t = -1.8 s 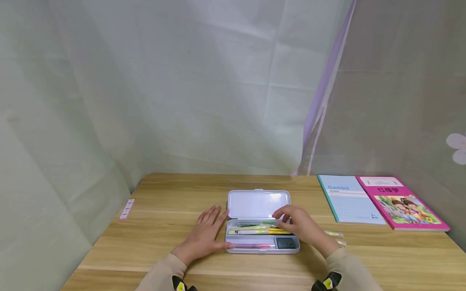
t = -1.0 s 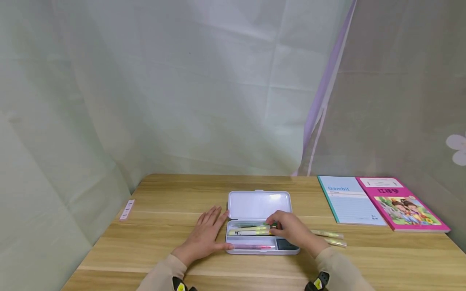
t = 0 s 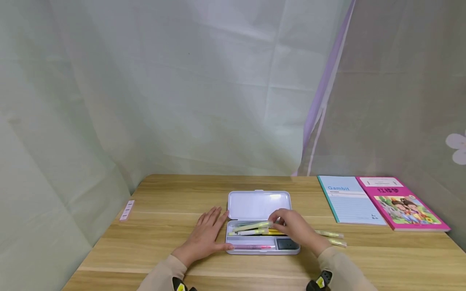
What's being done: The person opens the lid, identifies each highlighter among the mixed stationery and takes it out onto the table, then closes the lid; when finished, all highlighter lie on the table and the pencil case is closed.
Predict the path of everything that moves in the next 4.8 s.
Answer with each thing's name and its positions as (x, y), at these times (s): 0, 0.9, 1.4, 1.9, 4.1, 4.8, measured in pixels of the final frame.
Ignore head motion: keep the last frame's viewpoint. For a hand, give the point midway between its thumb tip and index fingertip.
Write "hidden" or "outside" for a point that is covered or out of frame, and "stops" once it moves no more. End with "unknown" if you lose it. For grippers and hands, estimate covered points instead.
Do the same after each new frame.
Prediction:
pale yellow highlighter: (254, 226) (267, 219) (277, 217) (289, 219) (325, 246) (325, 244)
right hand: (263, 225) (278, 216) (289, 215) (303, 219) (344, 251) (341, 253)

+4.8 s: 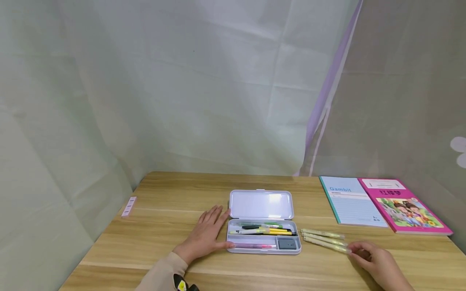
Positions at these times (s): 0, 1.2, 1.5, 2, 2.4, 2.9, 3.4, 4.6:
right hand: (341, 254) (341, 245) (334, 230) (317, 216) (301, 215) (283, 219) (271, 224) (256, 232)

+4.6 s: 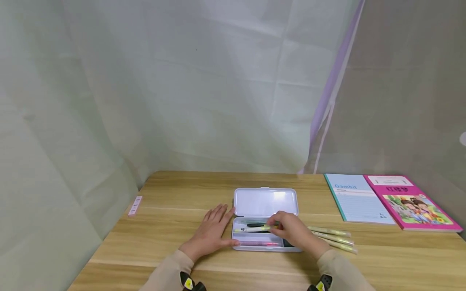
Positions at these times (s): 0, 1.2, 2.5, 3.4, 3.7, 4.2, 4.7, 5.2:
pale yellow and white highlighter: (257, 229) (262, 225) (278, 221) (302, 228) (312, 233) (324, 240) (332, 246) (335, 248)
right hand: (261, 230) (268, 226) (290, 223) (313, 232) (322, 236) (337, 246) (345, 253) (348, 258)

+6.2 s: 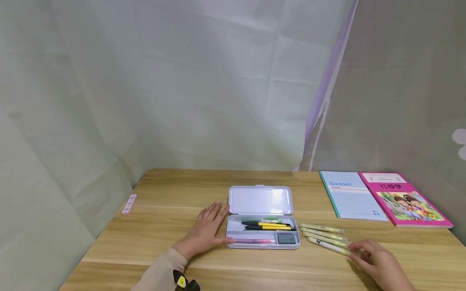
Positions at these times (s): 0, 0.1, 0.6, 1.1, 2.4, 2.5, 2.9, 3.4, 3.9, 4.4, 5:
pale yellow and white highlighter: (330, 247) (337, 253) stops
right hand: (342, 256) (342, 253) (338, 238) (328, 223) (273, 232) (270, 233) (265, 236) (261, 240) stops

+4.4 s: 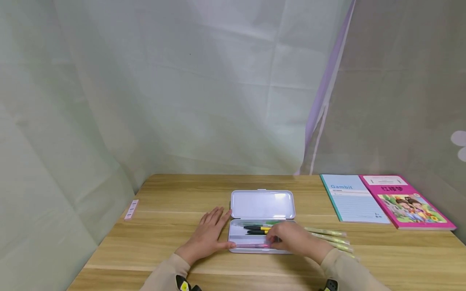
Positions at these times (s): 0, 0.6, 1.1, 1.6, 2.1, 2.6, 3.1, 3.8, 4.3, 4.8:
pink highlighter: (256, 246) (257, 245) (260, 240) (270, 234) (284, 231) (298, 234) (314, 244) (328, 254) (328, 256) (327, 259)
right hand: (262, 246) (264, 246) (268, 240) (280, 237) (294, 236) (309, 241) (324, 253) (340, 266) (340, 268) (339, 270)

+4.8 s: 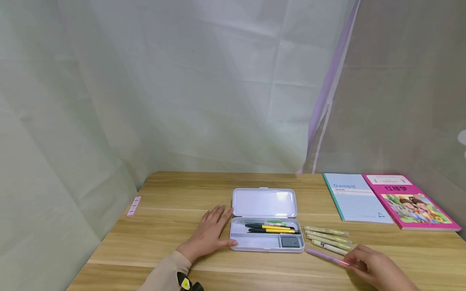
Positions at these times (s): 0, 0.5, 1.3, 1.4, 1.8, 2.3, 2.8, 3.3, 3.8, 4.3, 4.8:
right hand: (340, 269) (340, 269) (336, 261) (334, 258) (318, 239) (303, 218) (293, 209) (287, 210) (287, 209) (288, 208) (288, 203)

